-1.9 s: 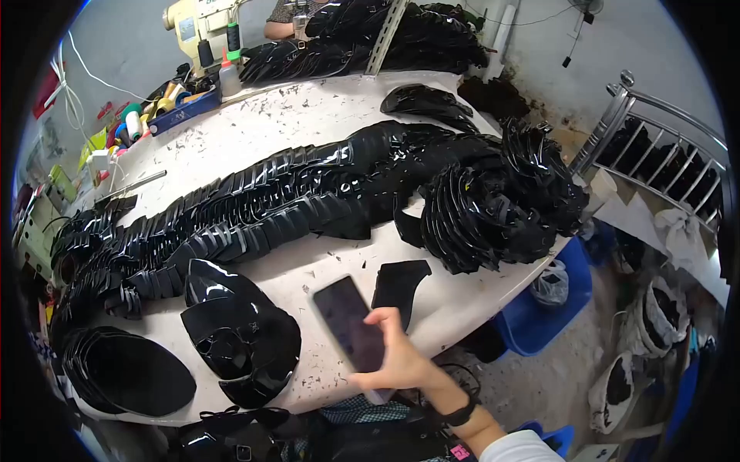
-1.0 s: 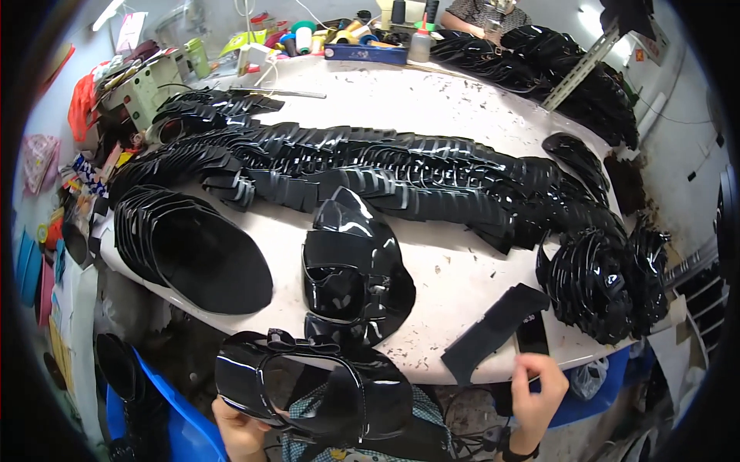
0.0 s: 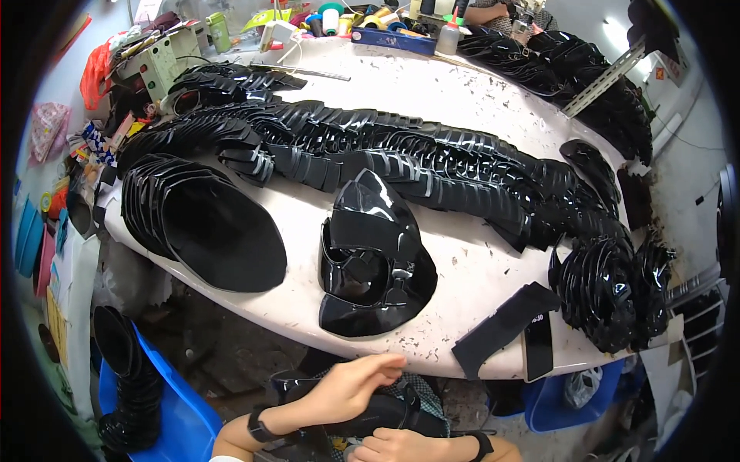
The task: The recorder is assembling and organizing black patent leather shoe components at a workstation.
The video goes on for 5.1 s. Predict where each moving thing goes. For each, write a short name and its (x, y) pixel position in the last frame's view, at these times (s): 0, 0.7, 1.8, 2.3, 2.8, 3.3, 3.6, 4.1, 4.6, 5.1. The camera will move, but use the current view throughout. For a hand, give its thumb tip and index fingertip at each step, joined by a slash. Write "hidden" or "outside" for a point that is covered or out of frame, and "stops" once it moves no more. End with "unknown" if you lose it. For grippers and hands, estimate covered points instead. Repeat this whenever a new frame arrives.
black patent shoe upper with buckle: (376, 410) (406, 431) (397, 424) (402, 420) (405, 419) (406, 412) (415, 412) (413, 410) (419, 375) (392, 359)
left hand: (383, 378)/(400, 359) (414, 409)/(407, 405) (367, 411)/(365, 383) (386, 426)/(391, 412) (388, 426)/(386, 416) (392, 417)/(394, 405) (393, 424)/(398, 411) (406, 431)/(406, 416) (408, 418)/(406, 396) (379, 372)/(390, 365)
right hand: outside/(369, 458) (426, 417)/(428, 407) (451, 367)/(433, 380) (401, 423)/(402, 401) (392, 416)/(396, 376) (401, 396)/(405, 390) (404, 392)/(410, 387) (399, 398)/(409, 389) (443, 411)/(428, 383) (385, 406)/(410, 382)

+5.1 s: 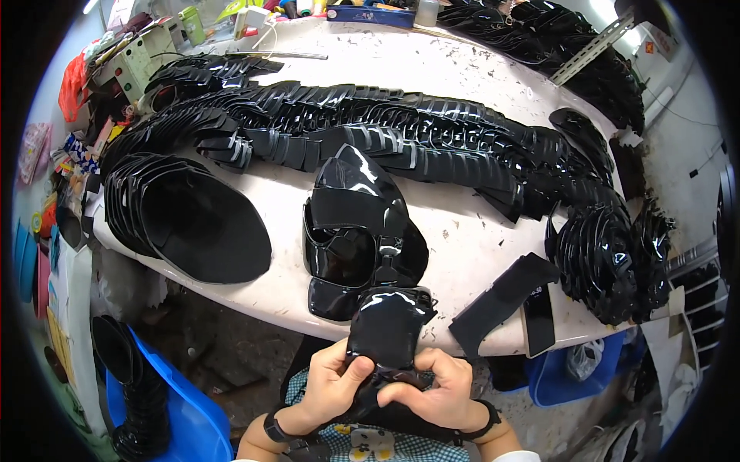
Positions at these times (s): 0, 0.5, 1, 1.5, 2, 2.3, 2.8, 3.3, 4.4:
black patent shoe upper with buckle: (387, 341) (379, 341) (392, 347) (214, 264) (210, 219) (227, 223) stops
flat black leather strip: (503, 300) (503, 300) (503, 300) (503, 300) (503, 300) (503, 300) (502, 303) (464, 362) (351, 401)
left hand: (369, 359)/(381, 349) (358, 353)/(372, 347) (360, 413)/(336, 374) (188, 277)/(182, 275) (170, 235)/(159, 236) (170, 231)/(149, 232) (185, 266)/(161, 252) (403, 378)/(391, 326) (337, 412)/(345, 398)
right hand: (379, 395)/(404, 367) (396, 376)/(415, 370) (407, 409)/(424, 383) (233, 276)/(231, 227) (209, 174)/(207, 162) (221, 257)/(210, 209) (481, 358)/(476, 325) (451, 382)/(461, 376) (377, 402)/(370, 389)

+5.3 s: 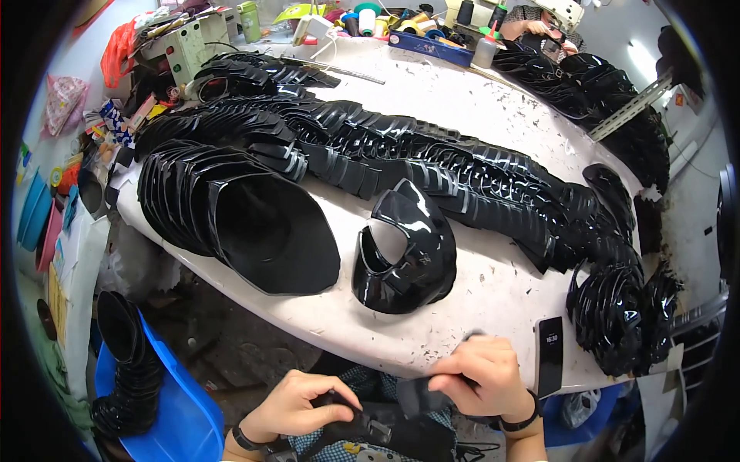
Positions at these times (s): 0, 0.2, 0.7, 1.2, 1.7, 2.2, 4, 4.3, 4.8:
black patent shoe upper with buckle: (387, 422) (396, 422) (416, 424) (418, 426) (415, 379) (413, 371) (408, 369) (400, 368) (371, 412)
left hand: (353, 414)/(355, 405) (367, 404)/(377, 393) (412, 413)/(419, 398) (417, 411)/(401, 412) (393, 390)/(392, 394) (390, 390)/(390, 391) (401, 407)/(398, 394) (402, 413)/(399, 397) (323, 460)/(332, 446)
right hand: (426, 373)/(438, 366) (431, 383)/(439, 379) (430, 389)/(437, 387) (428, 398)/(439, 394) (424, 426)/(438, 394) (414, 407)/(429, 400) (405, 412)/(422, 403) (404, 414)/(409, 399) (385, 455)/(382, 436)

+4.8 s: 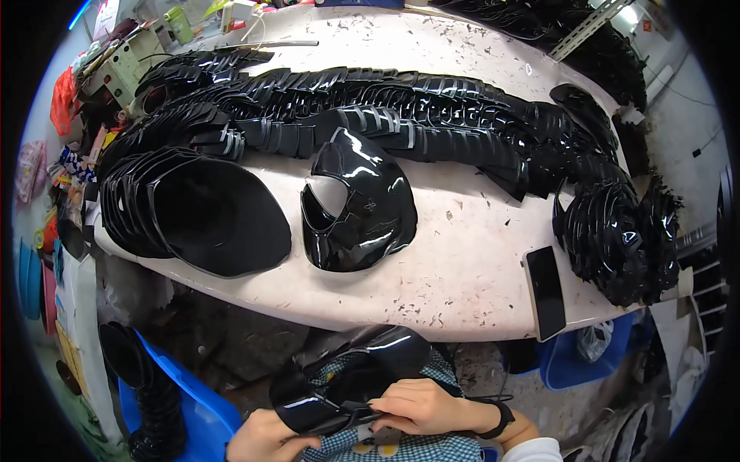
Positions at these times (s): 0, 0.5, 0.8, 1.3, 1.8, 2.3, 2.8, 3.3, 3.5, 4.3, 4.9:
black patent shoe upper with buckle: (349, 379) (396, 396) (397, 392) (407, 419) (389, 410) (387, 398) (396, 388) (398, 394) (398, 394) (401, 393) (405, 392)
left hand: (313, 436)/(318, 420) (392, 363)/(410, 337) (397, 371)/(396, 364) (407, 404)/(390, 396) (387, 395)/(386, 384) (356, 373)/(346, 354) (387, 401)/(396, 380) (393, 401)/(401, 379) (393, 400)/(403, 376) (388, 405)/(413, 378) (394, 399)/(405, 372)
right hand: (375, 425)/(368, 404) (351, 458)/(344, 447) (368, 449)/(354, 442) (426, 398)/(430, 388) (429, 406)/(409, 388) (456, 343)/(433, 360) (405, 404)/(400, 367) (395, 405)/(389, 348) (395, 408)/(388, 350) (407, 401)/(417, 367) (408, 387)/(410, 374)

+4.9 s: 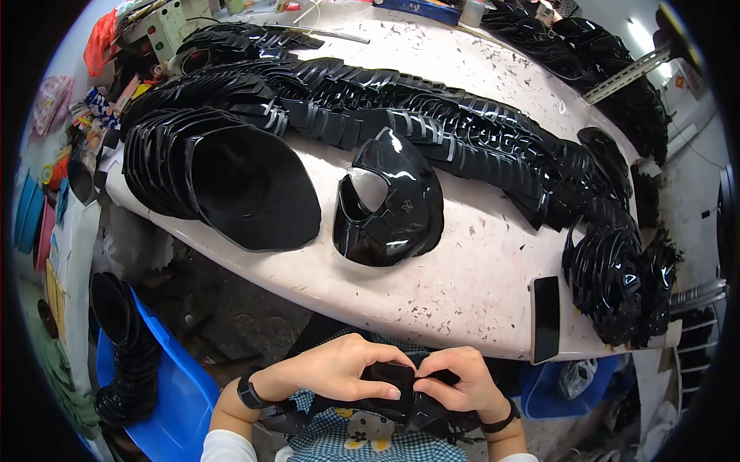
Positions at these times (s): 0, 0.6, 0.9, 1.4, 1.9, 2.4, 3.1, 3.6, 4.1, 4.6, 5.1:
black patent shoe upper with buckle: (410, 390) (411, 391) (411, 392) (414, 395) (418, 385) (420, 378) (438, 337) (402, 313) (409, 312) (404, 321) (366, 318)
left hand: (400, 396)/(412, 371) (403, 397)/(408, 373) (402, 398)/(403, 374) (403, 404)/(401, 382) (411, 399)/(407, 384) (416, 399)/(419, 377) (422, 379)/(416, 344) (378, 325)/(390, 321) (380, 316)/(392, 318) (397, 355)/(388, 355) (302, 288)/(296, 272)
right hand: (413, 386)/(418, 374) (407, 385)/(417, 370) (406, 382)/(414, 354) (411, 388)/(419, 380) (418, 375)/(433, 367) (427, 361)/(450, 347) (414, 370)/(417, 351) (409, 357)/(426, 353) (426, 370)/(432, 337) (433, 357)/(428, 349) (417, 316)/(402, 298)

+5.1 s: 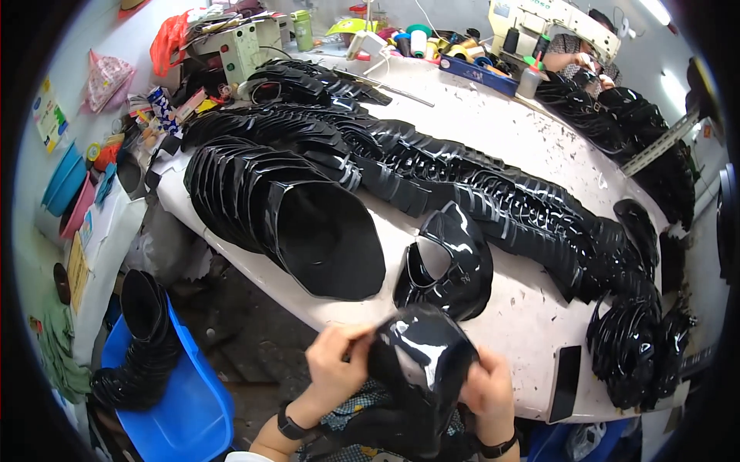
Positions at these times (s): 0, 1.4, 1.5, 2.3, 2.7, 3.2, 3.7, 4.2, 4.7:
black patent shoe upper with buckle: (419, 370) (337, 242) (345, 242) (290, 227) stops
nested stack of black shoe uppers: (283, 217) (267, 211) (277, 208) (238, 206) (249, 209) stops
pile of curved glossy black leather pieces: (456, 266) (456, 266) (456, 266) (456, 266) (456, 266) (457, 267) (458, 266) (472, 323) (465, 335)
left hand: (365, 337)/(365, 324) (188, 207)/(194, 205) (182, 194)/(200, 200) (169, 186)/(192, 181) (177, 217)/(178, 214) (270, 301)/(266, 292) (425, 218)/(439, 201) (430, 247)/(432, 233) (393, 362)/(383, 341)
right hand: (466, 371)/(453, 355) (347, 203)/(348, 172) (348, 203)/(353, 172) (281, 195)/(292, 168) (284, 246)/(300, 194) (423, 321)/(435, 266) (410, 307)/(430, 264) (427, 374)/(443, 337) (422, 367)/(436, 344)

